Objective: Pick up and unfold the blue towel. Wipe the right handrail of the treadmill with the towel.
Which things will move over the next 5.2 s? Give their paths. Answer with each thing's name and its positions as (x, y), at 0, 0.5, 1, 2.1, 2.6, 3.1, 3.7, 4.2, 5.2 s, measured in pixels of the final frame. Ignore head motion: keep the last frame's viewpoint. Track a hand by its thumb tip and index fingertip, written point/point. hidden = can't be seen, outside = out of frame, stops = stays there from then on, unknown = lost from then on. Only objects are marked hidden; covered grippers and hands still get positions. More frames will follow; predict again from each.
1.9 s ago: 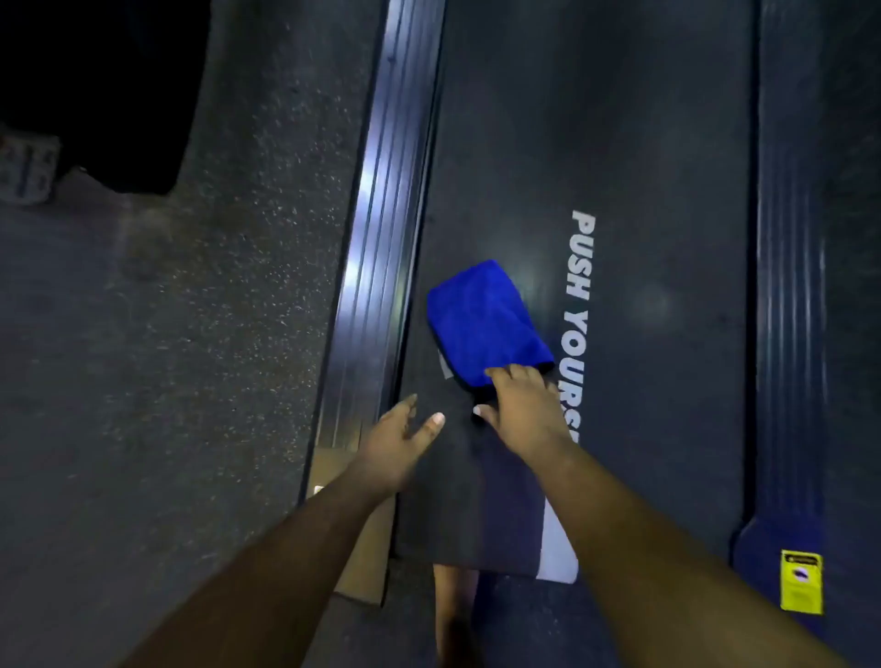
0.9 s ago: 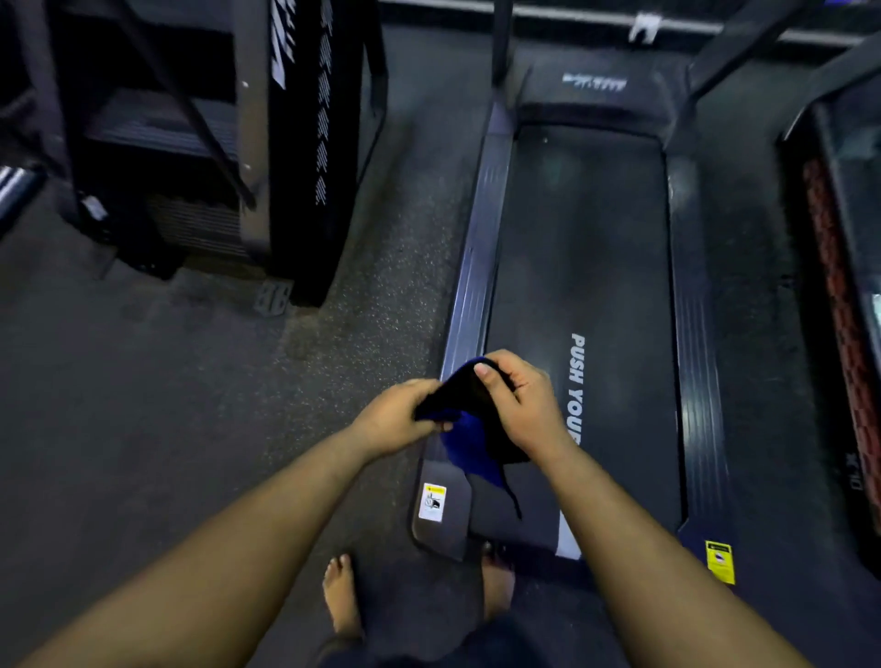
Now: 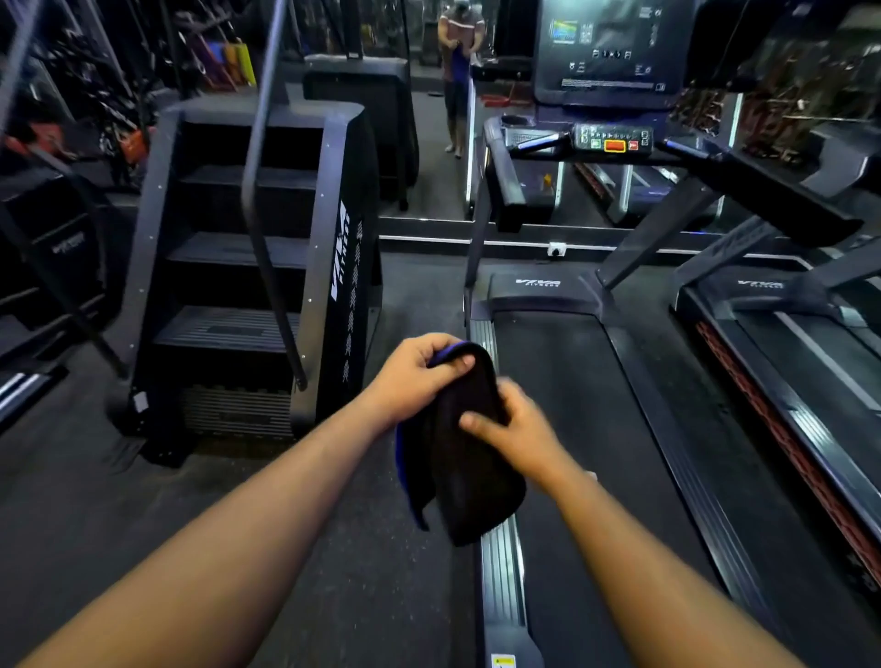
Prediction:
blue towel with black backing: (458, 443) (407, 367) (387, 319) (440, 259) (445, 262) (492, 207) (497, 203) (496, 196) (496, 176)
left hand: (469, 360)/(468, 358) (383, 304)/(386, 310) (396, 281)/(404, 268) (452, 232)/(445, 234) (451, 241)/(455, 234) (501, 175)/(498, 178) (504, 175)/(529, 179) (489, 173)/(526, 173) (475, 152)/(519, 156)
right hand: (458, 428)/(469, 414) (451, 324)/(460, 342) (404, 262)/(387, 268) (440, 251)/(472, 250) (460, 250)/(470, 244) (511, 176)/(535, 168) (513, 184)/(537, 185) (513, 178)/(532, 192) (512, 166)/(523, 176)

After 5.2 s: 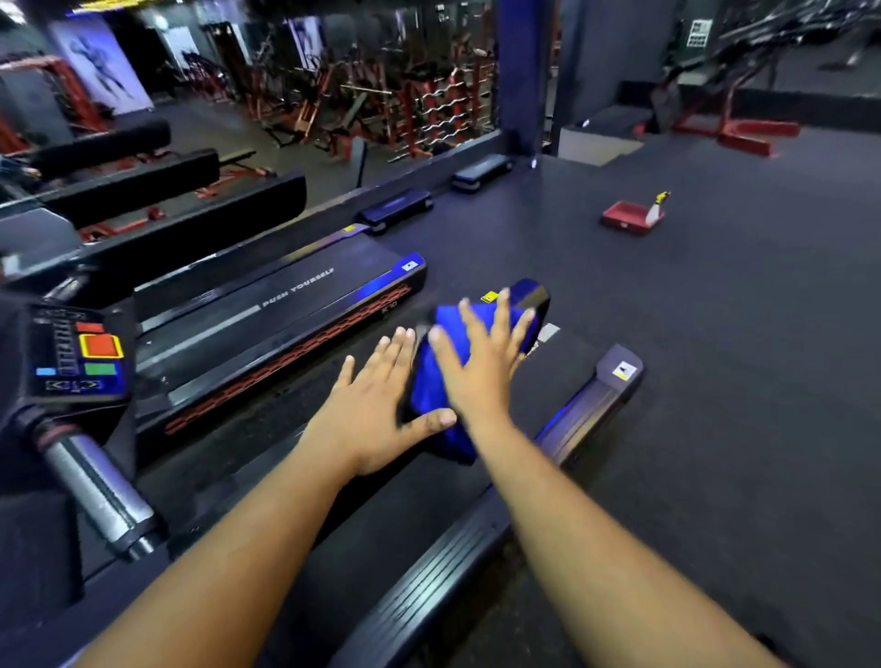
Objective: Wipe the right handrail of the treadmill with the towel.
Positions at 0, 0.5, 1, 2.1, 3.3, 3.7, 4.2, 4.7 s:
blue towel with black backing: (454, 375) (476, 354) (471, 364) (483, 350) (412, 421) (414, 403) (390, 420) (331, 475)
left hand: (451, 414)/(407, 331) (459, 430)/(413, 332) (455, 426)/(415, 333) (417, 448)/(374, 348) (363, 508)/(339, 390) (363, 506)/(338, 389) (339, 503)/(302, 386) (220, 608)/(224, 450)
right hand: (431, 342)/(453, 311) (446, 324)/(460, 305) (443, 351)/(498, 323) (459, 309)/(470, 295) (433, 382)/(477, 382) (398, 396)/(440, 363) (360, 407)/(377, 372) (294, 457)/(320, 407)

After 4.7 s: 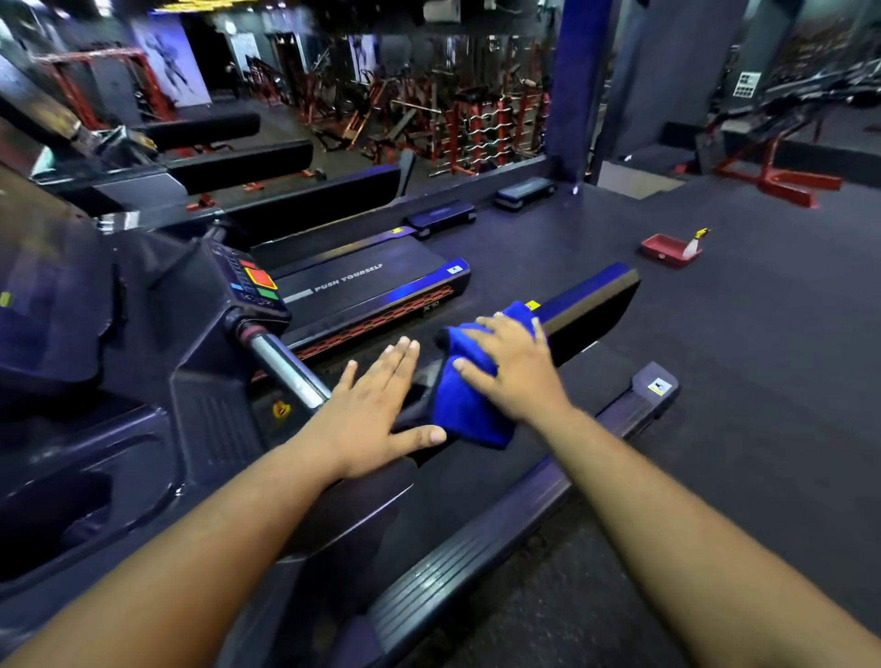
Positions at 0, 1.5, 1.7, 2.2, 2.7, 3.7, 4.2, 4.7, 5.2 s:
blue towel with black backing: (478, 383) (447, 410) (424, 425) (370, 456) (261, 512) (121, 593) (9, 643) (15, 623) (112, 551)
left hand: (441, 434)/(412, 344) (432, 428)/(406, 339) (390, 444)/(361, 350) (164, 600)/(169, 456) outside/(37, 504) outside/(8, 498) outside/(7, 463) outside/(12, 458) outside/(7, 455)
right hand: (459, 360)/(466, 333) (411, 399)/(471, 366) (412, 389)/(433, 350) (331, 416)/(374, 390) (196, 493)/(245, 449) (20, 594)/(96, 491) outside/(27, 508) outside/(63, 526) (60, 531)/(134, 448)

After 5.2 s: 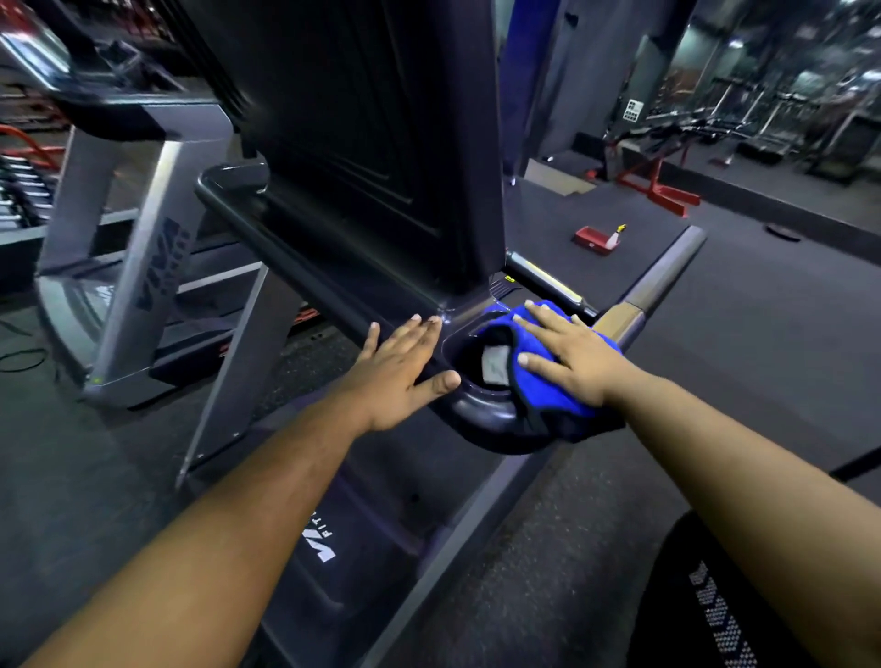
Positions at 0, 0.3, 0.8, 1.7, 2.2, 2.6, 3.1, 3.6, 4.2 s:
blue towel with black backing: (551, 372) (516, 337) (491, 398) (540, 371) (568, 376) (601, 360) (626, 324) (620, 332) (631, 328)
left hand: (455, 376)/(435, 315) (440, 355)/(426, 305) (437, 343)/(427, 304) (456, 362)/(432, 308) (478, 385)/(447, 313) (565, 409)/(525, 321) (632, 369)/(572, 303) (629, 366)/(565, 301) (641, 363)/(580, 294)
right hand: (519, 359)/(518, 313) (454, 335)/(482, 298) (433, 366)/(473, 386) (496, 380)/(501, 365) (531, 388)/(544, 350) (571, 352)/(584, 322) (601, 322)/(600, 294) (593, 336)/(578, 318) (622, 347)/(604, 312)

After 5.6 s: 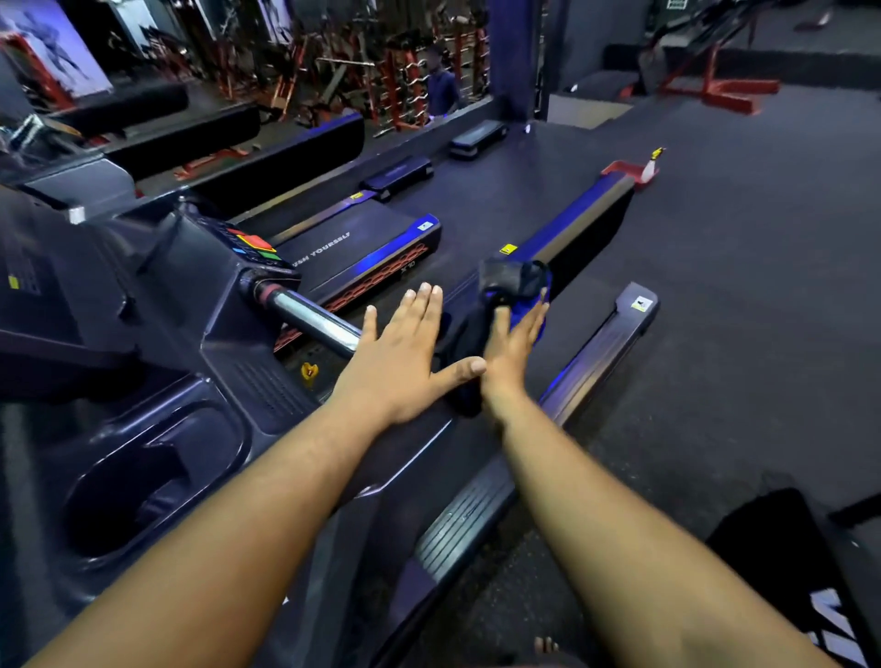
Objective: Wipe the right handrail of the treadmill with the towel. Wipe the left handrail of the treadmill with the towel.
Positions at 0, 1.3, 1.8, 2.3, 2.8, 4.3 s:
blue towel with black backing: (502, 314) (590, 210) (597, 249) (532, 311) (599, 322) (860, 143)
left hand: (479, 363)/(434, 289) (606, 243)/(554, 202) (606, 244)/(558, 205) (568, 297)/(526, 238) (601, 313)/(559, 264) (860, 107)/(854, 113)
right hand: (495, 303)/(535, 293) (578, 216)/(574, 197) (608, 237)/(585, 233) (508, 307)/(514, 309) (572, 335)/(627, 266) outside

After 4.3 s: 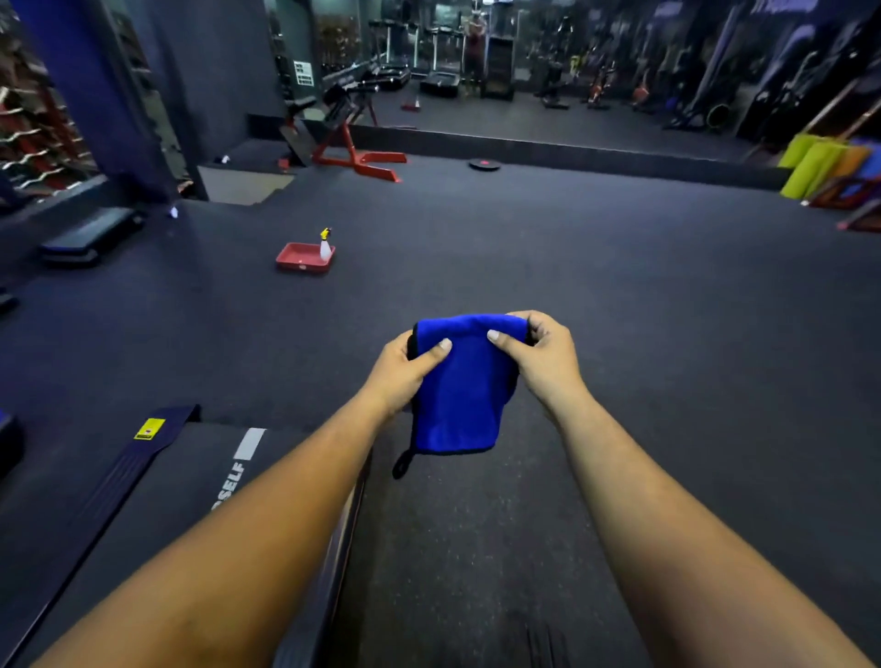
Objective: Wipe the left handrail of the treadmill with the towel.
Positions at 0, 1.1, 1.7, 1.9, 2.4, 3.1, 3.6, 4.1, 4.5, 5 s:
blue towel with black backing: (464, 383) (8, 429) outside outside outside outside hidden hidden hidden hidden
left hand: (444, 337)/(443, 335) outside outside outside outside outside unknown
right hand: (488, 335)/(497, 328) (5, 398)/outside outside outside outside outside unknown

